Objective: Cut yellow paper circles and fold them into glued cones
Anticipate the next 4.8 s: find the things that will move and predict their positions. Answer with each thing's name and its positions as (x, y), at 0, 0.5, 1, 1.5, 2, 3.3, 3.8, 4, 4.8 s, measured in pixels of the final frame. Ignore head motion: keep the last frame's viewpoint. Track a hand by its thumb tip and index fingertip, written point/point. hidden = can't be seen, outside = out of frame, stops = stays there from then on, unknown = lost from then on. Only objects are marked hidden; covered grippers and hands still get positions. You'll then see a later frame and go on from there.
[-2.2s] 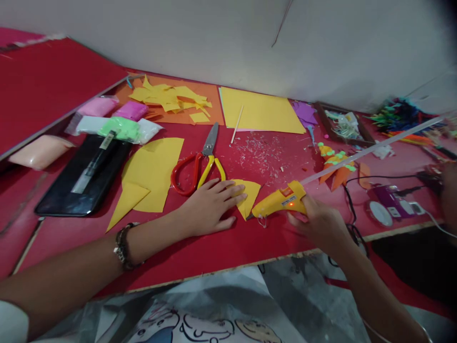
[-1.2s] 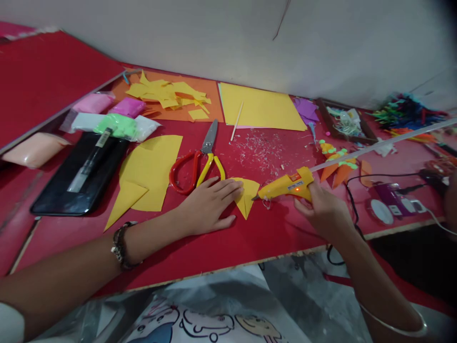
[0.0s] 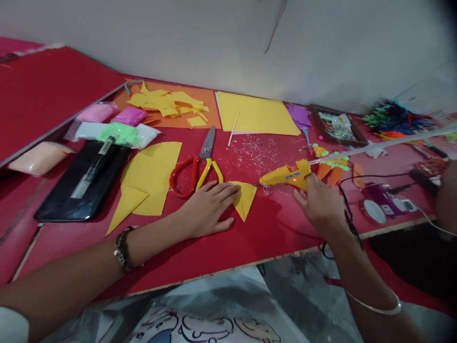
yellow hot glue gun: (290, 175) (305, 167) (303, 172) stops
folded yellow paper cone: (243, 197) (244, 197) (247, 198) (242, 192) (221, 198) (225, 176) (228, 175) stops
left hand: (236, 219)/(242, 195) (238, 198)/(237, 175) (235, 189)/(234, 187) (229, 181)/(223, 183) (223, 181)/(220, 185) (212, 174)/(215, 184) (206, 169)/(212, 184) (203, 169)/(209, 180) (200, 169)/(201, 174)
right hand: (296, 188)/(302, 183) (303, 181)/(308, 177) (310, 190)/(317, 181) (264, 199)/(257, 198) (225, 196)/(217, 190) (222, 178)/(223, 180) stops

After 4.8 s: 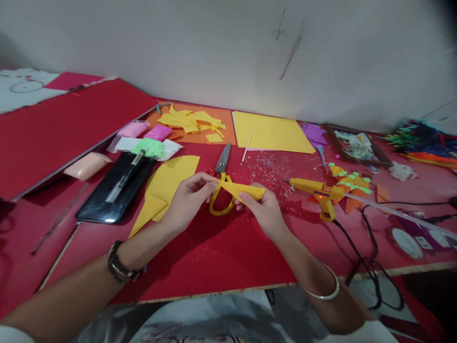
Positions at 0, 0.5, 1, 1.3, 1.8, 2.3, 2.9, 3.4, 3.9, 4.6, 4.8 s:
folded yellow paper cone: (243, 191) (244, 189) (244, 191) (238, 195) (223, 192) (221, 203) (228, 223) (227, 220) (226, 216) stops
left hand: (217, 184)/(217, 188) (221, 186)/(220, 180) (231, 199)/(229, 196) (231, 196)/(231, 205) (216, 182)/(212, 196) (227, 193)/(223, 204) (235, 209)/(219, 220) (232, 204)/(219, 217) (231, 200)/(219, 214) stops
right hand: (239, 192)/(240, 195) (241, 191)/(240, 194) (240, 192)/(239, 194) (236, 198)/(238, 197) (234, 199)/(226, 207) (232, 206)/(230, 206) (239, 197)/(240, 201) (248, 187)/(244, 192) (242, 193)/(237, 186) (250, 190)/(248, 205) (246, 191)/(246, 204)

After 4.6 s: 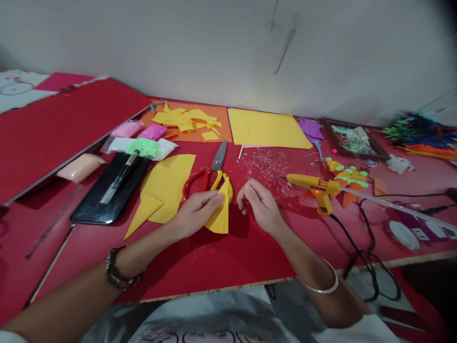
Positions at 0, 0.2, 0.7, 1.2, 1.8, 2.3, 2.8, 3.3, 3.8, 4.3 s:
folded yellow paper cone: (221, 212) (221, 212) (221, 212) (221, 212) (221, 212) (223, 217) (224, 222) (225, 220) (223, 218) (220, 199)
left hand: (225, 195)/(214, 210) (225, 195)/(214, 210) (226, 195)/(216, 210) (225, 196)/(216, 210) (227, 197)/(216, 211) (229, 204)/(217, 216) (232, 210)/(215, 220) (231, 208)/(215, 219) (230, 206)/(219, 218) (230, 200)/(227, 194)
right hand: (245, 187)/(244, 202) (241, 188)/(242, 201) (243, 187)/(240, 196) (237, 191)/(238, 196) (236, 193)/(241, 199) (231, 202)/(230, 195) (239, 190)/(238, 203) (238, 190)/(236, 191) (243, 186)/(246, 204) (236, 196)/(230, 203)

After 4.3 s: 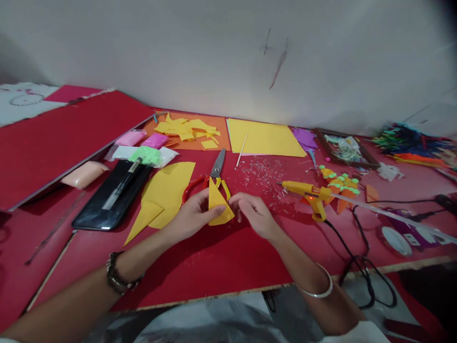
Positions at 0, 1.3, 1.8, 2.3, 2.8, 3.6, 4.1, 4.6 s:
folded yellow paper cone: (218, 205) (196, 174) (184, 145) (175, 118) (187, 128) (197, 135) (201, 143) (201, 147)
red and yellow handled scissors: (214, 175) (223, 176) (233, 173) (233, 186) (232, 189) (235, 190) stops
left hand: (228, 206)/(226, 201) (195, 172)/(192, 197) (190, 138)/(188, 175) (178, 107)/(186, 144) (198, 122)/(194, 160) (204, 136)/(201, 163) (213, 140)/(222, 144) (215, 143)/(219, 162)
right hand: (234, 202)/(229, 210) (228, 202)/(229, 184) (227, 190)/(229, 180) (223, 217)/(222, 189) (223, 220)/(219, 193) (233, 205)/(233, 211) (234, 204)/(229, 208) (233, 202)/(234, 211)

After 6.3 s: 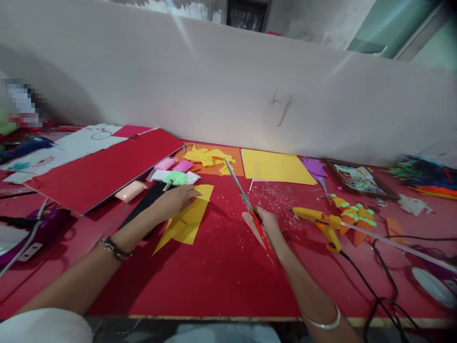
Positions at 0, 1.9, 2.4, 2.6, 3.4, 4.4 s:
folded yellow paper cone: (197, 192) hidden hidden hidden hidden (187, 211)
red and yellow handled scissors: (250, 208) (245, 200) stops
yellow paper semicircle: (191, 216) (191, 208) (187, 211) (186, 211) (188, 207) (251, 264)
left hand: (193, 198)/(202, 197) (187, 220)/(187, 203) (181, 215)/(182, 196) (178, 216)/(179, 198) (179, 218)/(180, 199) (239, 232)/(257, 229)
right hand: (243, 215)/(253, 223) (200, 194)/(201, 187) (197, 206)/(200, 186) (195, 205)/(201, 186) (199, 198)/(198, 195) (281, 296)/(261, 282)

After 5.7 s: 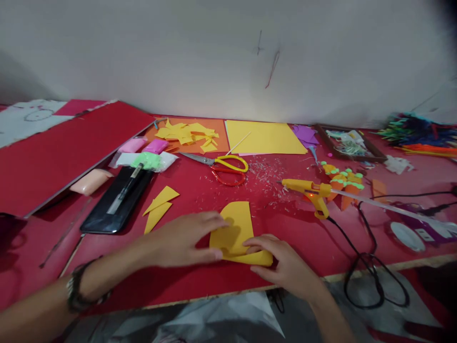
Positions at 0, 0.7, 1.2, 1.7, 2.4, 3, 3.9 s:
yellow paper semicircle: (236, 233) (231, 224) (228, 225) (228, 224) (227, 226) (227, 225) (230, 221)
left hand: (222, 253)/(232, 224) (213, 236)/(208, 245) (211, 234)/(209, 240) (209, 237)/(208, 244) (209, 237)/(208, 243) (215, 239)/(210, 225) (223, 247)/(234, 234)
right hand: (253, 268)/(244, 245) (248, 231)/(256, 206) (242, 228)/(236, 224) (244, 227)/(239, 214) (244, 229)/(237, 219) stops

